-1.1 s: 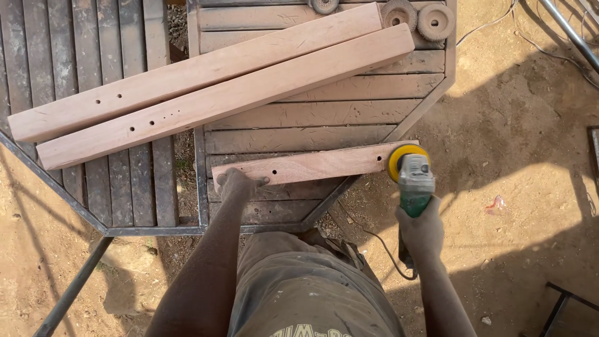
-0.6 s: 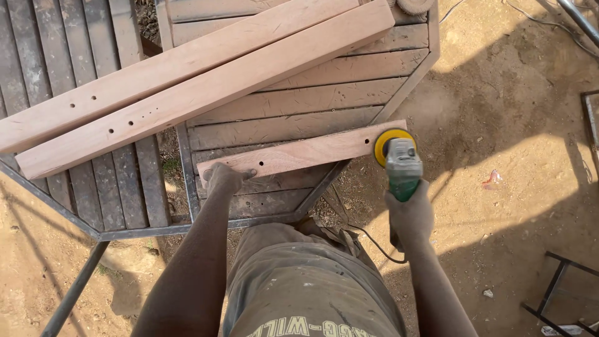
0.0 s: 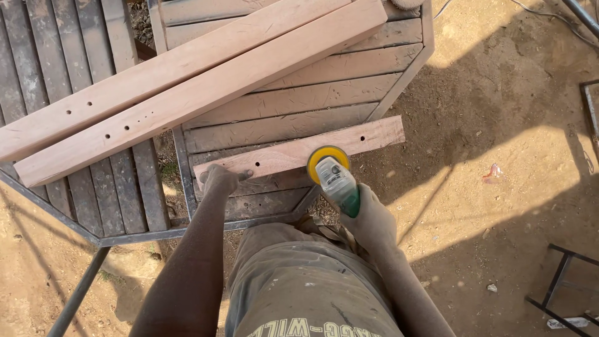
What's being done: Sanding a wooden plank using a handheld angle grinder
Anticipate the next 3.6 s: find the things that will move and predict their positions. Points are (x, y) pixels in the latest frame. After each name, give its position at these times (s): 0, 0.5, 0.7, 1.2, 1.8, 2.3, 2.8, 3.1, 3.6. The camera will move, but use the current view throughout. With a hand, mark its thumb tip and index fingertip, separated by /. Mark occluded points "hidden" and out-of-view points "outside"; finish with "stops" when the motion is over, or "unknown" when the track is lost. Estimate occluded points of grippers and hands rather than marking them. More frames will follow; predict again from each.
green angle grinder with yellow sanding disc: (341, 189) (442, 168) (400, 170) (406, 164) (324, 177) (438, 153) (311, 176) (409, 146) (327, 167)
left hand: (250, 175)/(211, 161) (253, 174)/(211, 164) (253, 173)/(210, 165) (253, 172)/(207, 170) (255, 180)/(219, 176) (252, 172)/(212, 174) (253, 171)/(216, 173) (252, 172)/(215, 173) (223, 190)/(221, 183)
right hand: (339, 214)/(358, 187) (423, 183)/(449, 178) (383, 191)/(407, 179) (389, 188)/(414, 173) (323, 205)/(341, 175) (415, 169)/(444, 166) (317, 202)/(328, 171) (396, 167)/(421, 155) (309, 187)/(339, 174)

